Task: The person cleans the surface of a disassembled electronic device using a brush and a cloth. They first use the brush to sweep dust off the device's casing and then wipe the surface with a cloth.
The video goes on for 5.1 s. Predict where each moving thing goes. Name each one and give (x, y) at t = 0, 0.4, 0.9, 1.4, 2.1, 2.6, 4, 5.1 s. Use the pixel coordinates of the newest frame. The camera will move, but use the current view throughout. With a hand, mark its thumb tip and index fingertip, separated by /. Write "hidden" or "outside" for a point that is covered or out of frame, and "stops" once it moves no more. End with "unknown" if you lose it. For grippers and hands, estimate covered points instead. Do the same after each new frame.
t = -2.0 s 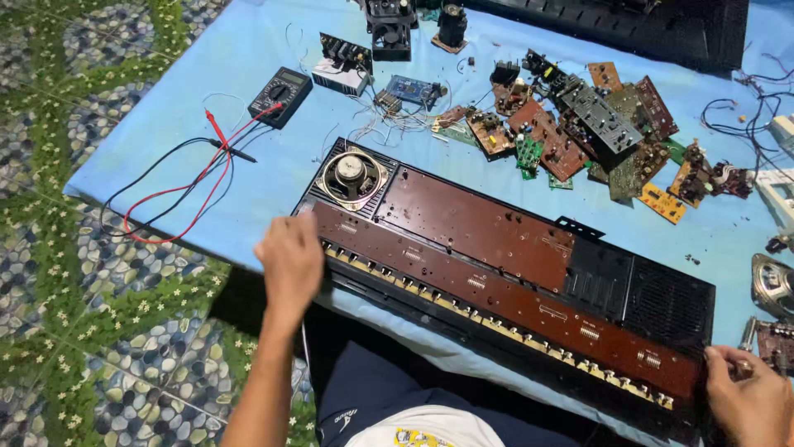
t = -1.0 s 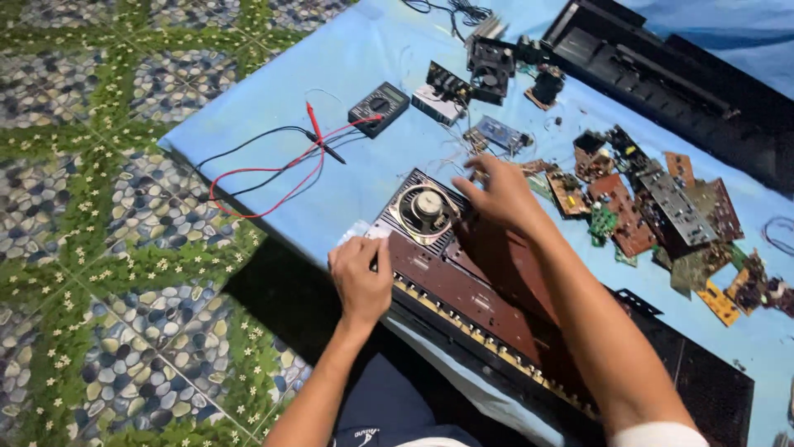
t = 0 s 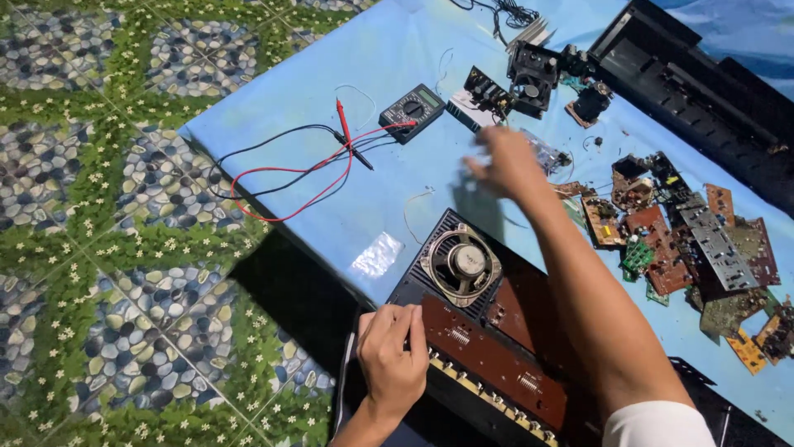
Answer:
small screwdriver: (458, 174) (456, 176) (564, 194) (570, 217) (508, 206) (512, 203) (503, 196) (486, 195)
left hand: (418, 313)/(421, 312) (416, 314)/(419, 312) (422, 301)/(424, 304) (459, 275)/(443, 252) (491, 286)/(481, 247) (487, 284)/(482, 246) stops
right hand: (468, 163)/(478, 146) (452, 188)/(448, 184) (549, 200)/(558, 195) (564, 196)/(551, 201) (501, 190)/(503, 194) (502, 188)/(505, 196) (498, 192)/(507, 183) (491, 194)/(497, 180)

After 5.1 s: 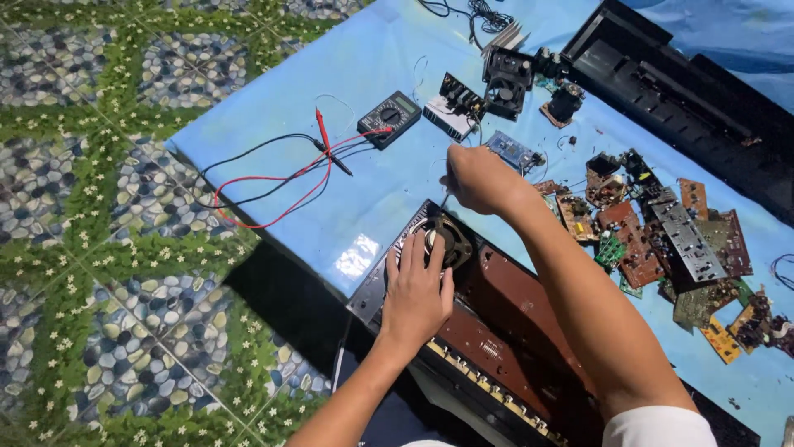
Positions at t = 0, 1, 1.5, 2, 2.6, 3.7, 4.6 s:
small screwdriver: (448, 190) (448, 192) (451, 194) (453, 193) (462, 171) (502, 211) (499, 233)
right hand: (452, 188)/(458, 175) (450, 190)/(455, 176) (450, 197)/(450, 182) (450, 195)/(451, 180) (458, 178)/(459, 162) (489, 211)/(500, 201) (486, 230)/(500, 227)

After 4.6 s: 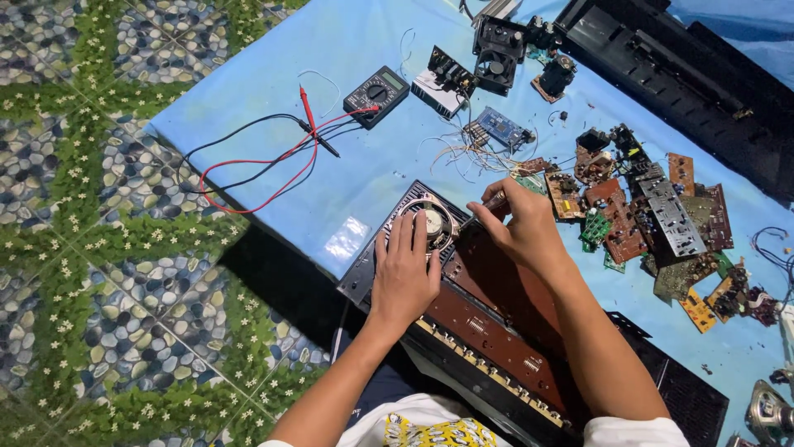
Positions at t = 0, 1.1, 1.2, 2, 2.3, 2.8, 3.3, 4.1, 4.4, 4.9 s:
small screwdriver: (485, 209) (470, 217) (467, 217) (468, 219) (469, 219) (473, 217) (471, 221) (474, 218) (487, 198) (504, 277)
right hand: (472, 206)/(486, 203) (468, 221)/(472, 201) (470, 212)/(479, 199) (479, 227)/(476, 202) (479, 229)/(478, 201) (478, 219)/(480, 200) (481, 228)/(476, 202) (478, 223)/(479, 203) (480, 204)/(485, 188) (464, 237)/(471, 226)

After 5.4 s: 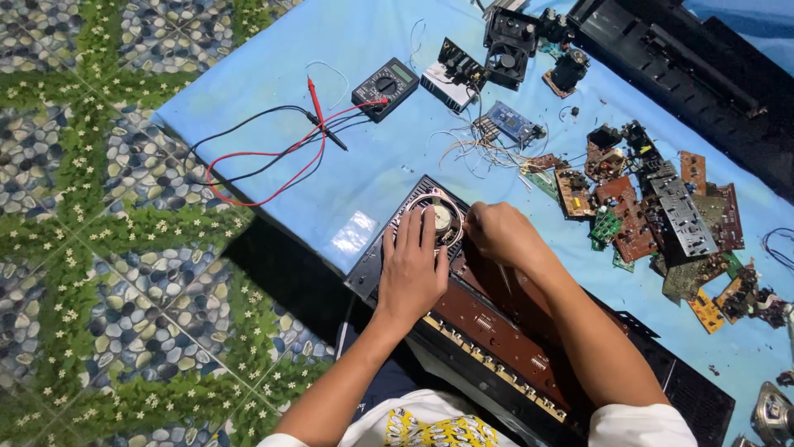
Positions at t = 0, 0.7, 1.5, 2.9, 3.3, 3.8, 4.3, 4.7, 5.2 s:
small screwdriver: (504, 273) (447, 162) (466, 179) (395, 192) (400, 187) (408, 189) (411, 188) stops
left hand: (443, 245)/(432, 205) (445, 246)/(433, 206) (441, 242)/(417, 201) (418, 256)/(399, 244) (417, 256)/(399, 238) stops
right hand: (472, 231)/(477, 224) (436, 168)/(441, 165) (445, 148)/(446, 143) (376, 167)/(382, 164) (388, 189)/(393, 164) (395, 187)/(406, 169) (396, 187)/(408, 171) (394, 188)/(411, 173) (392, 182)/(415, 172)

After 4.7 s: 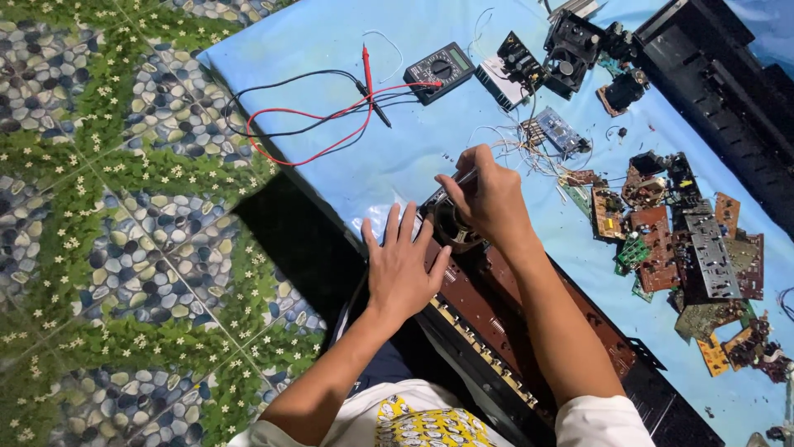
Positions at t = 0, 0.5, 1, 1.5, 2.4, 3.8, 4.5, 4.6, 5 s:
small screwdriver: (462, 181) (462, 179) (447, 185) (443, 163) (431, 202) (425, 194) stops
left hand: (448, 247)/(428, 224) (447, 247)/(428, 224) (442, 250)/(426, 225) (434, 258)/(427, 213) (421, 255)/(414, 221) (424, 249)/(413, 211) (432, 249)/(411, 210) (429, 249)/(409, 213) (419, 250)/(408, 213)
right hand: (439, 178)/(462, 166) (439, 172)/(466, 166) (431, 178)/(452, 170) (440, 159)/(445, 186) (435, 175)/(448, 160) (429, 173)/(440, 155) (427, 176)/(438, 157) (426, 174)/(443, 155) (435, 177)/(448, 157)

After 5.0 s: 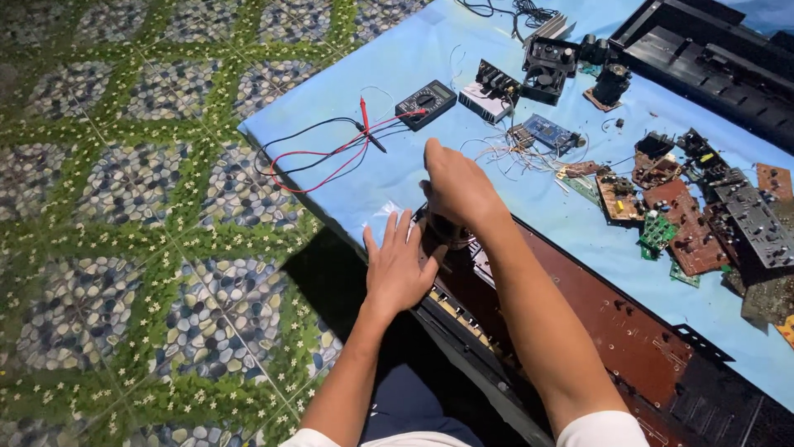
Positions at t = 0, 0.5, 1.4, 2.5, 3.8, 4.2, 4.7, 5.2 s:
small screwdriver: (426, 209) (430, 200) hidden (451, 160) (449, 221) (460, 225) stops
right hand: (429, 188)/(436, 167) (432, 165)/(428, 154) (434, 208)/(435, 201) (441, 171)/(444, 171) (444, 217)/(433, 204) (464, 237)/(461, 216) (455, 231)/(462, 219) (456, 231)/(462, 221)

